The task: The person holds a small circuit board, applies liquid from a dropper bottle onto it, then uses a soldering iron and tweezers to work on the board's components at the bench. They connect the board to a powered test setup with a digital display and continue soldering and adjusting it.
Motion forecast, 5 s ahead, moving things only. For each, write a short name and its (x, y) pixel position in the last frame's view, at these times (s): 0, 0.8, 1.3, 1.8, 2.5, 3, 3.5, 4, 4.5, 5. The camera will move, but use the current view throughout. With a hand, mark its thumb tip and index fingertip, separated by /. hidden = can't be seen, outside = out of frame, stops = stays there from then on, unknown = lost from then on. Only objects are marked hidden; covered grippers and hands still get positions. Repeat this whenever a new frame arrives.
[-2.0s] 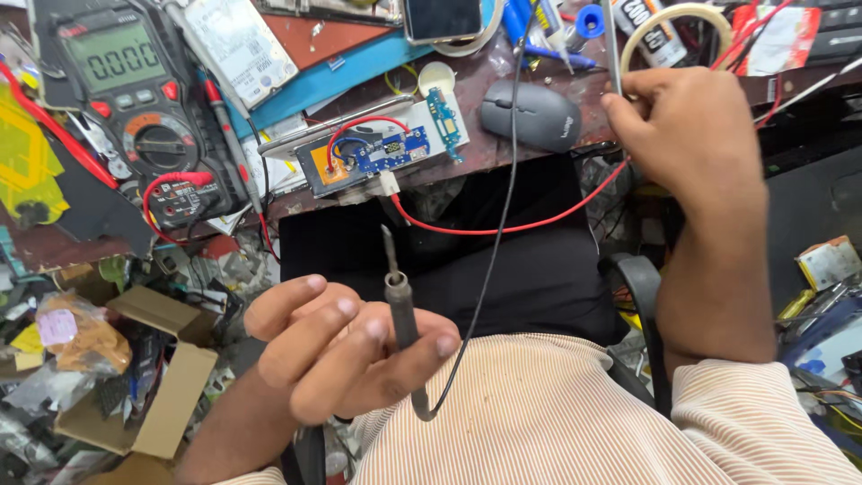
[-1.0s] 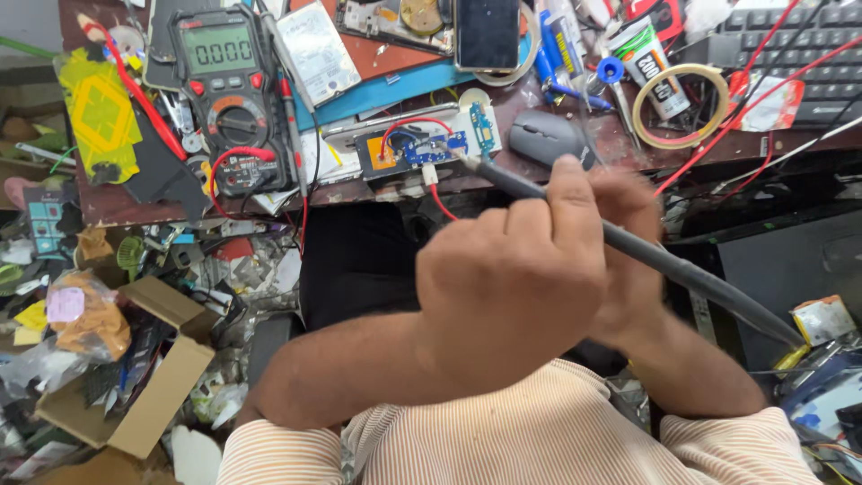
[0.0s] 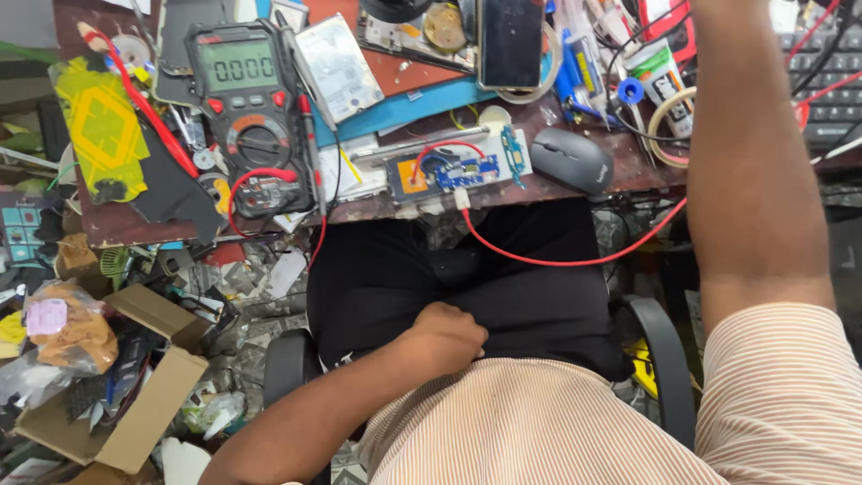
flux paste syringe with needle tip: (587, 70) (587, 70) hidden hidden (644, 117) (623, 166) (624, 193) (627, 215) (645, 212) (629, 218)
left hand: (481, 358)/(468, 352) (476, 323)/(470, 315) (484, 331)/(478, 325) (487, 341)/(482, 329) (486, 343)/(463, 317) (443, 134)/(418, 127) (448, 129)/(450, 118) (458, 146)/(470, 125) (466, 155)/(471, 125) (463, 155)/(469, 126)

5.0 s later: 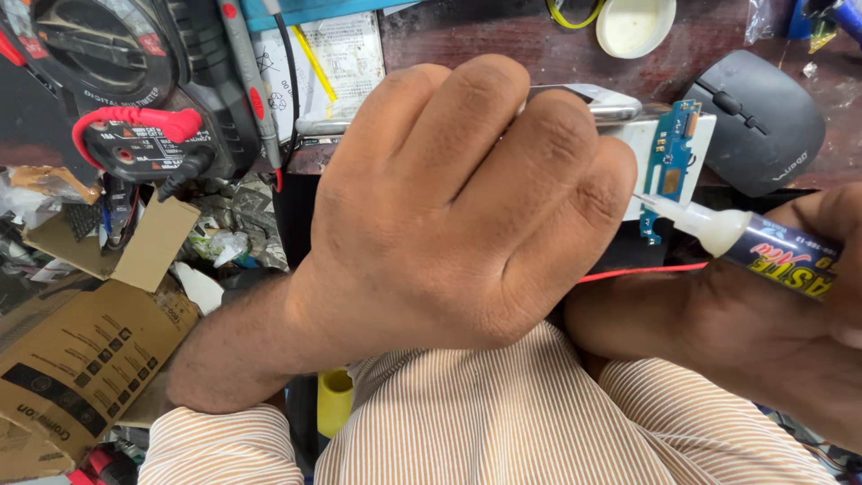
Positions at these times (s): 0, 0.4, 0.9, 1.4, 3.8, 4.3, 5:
flux paste syringe with needle tip: (774, 251) (776, 245) (774, 244) (787, 232) hidden outside outside
left hand: (539, 177)/(579, 135) (539, 174)/(578, 133) (536, 173)/(573, 130) (530, 172)/(570, 126) (554, 148)/(556, 151) (538, 151)/(563, 139) (537, 140)/(541, 141)

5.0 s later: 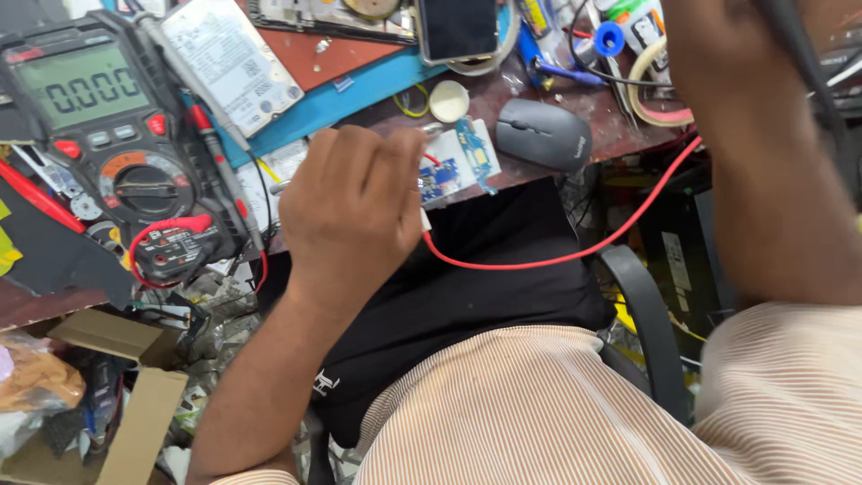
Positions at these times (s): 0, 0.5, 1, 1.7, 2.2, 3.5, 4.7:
soldering iron with dark grey handle: (795, 40) (723, 198) (737, 169) (698, 147) (697, 146) (664, 160) (620, 143)
left hand: (412, 153)/(408, 146) (386, 154)/(392, 151) (365, 167)/(371, 157) (361, 177)/(358, 167) (366, 175)/(365, 163) (415, 145)/(410, 142) (412, 164)/(420, 144)
right hand: outside (715, 193)/(740, 163) (721, 137)/(704, 127) (680, 117)/(674, 114) (682, 119)/(673, 114) (720, 168)/(650, 188) (618, 154)/(620, 131)

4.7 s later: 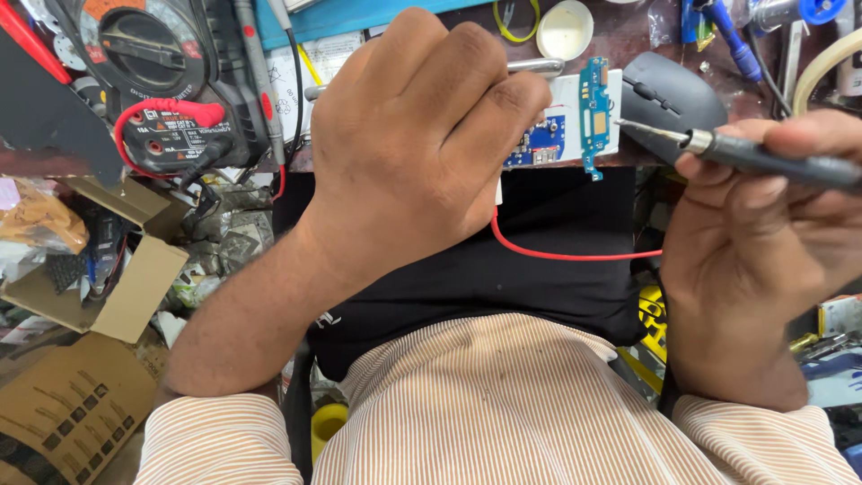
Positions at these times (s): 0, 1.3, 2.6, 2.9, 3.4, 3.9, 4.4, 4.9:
soldering iron with dark grey handle: (781, 163) outside hidden outside outside outside outside outside
left hand: (495, 114)/(518, 91) (497, 78)/(504, 58) outside outside (758, 331)/(796, 299) (744, 302)/(781, 277) (774, 305)/(777, 288) (765, 270)/(759, 262)
right hand: (772, 177)/(788, 146) outside unknown

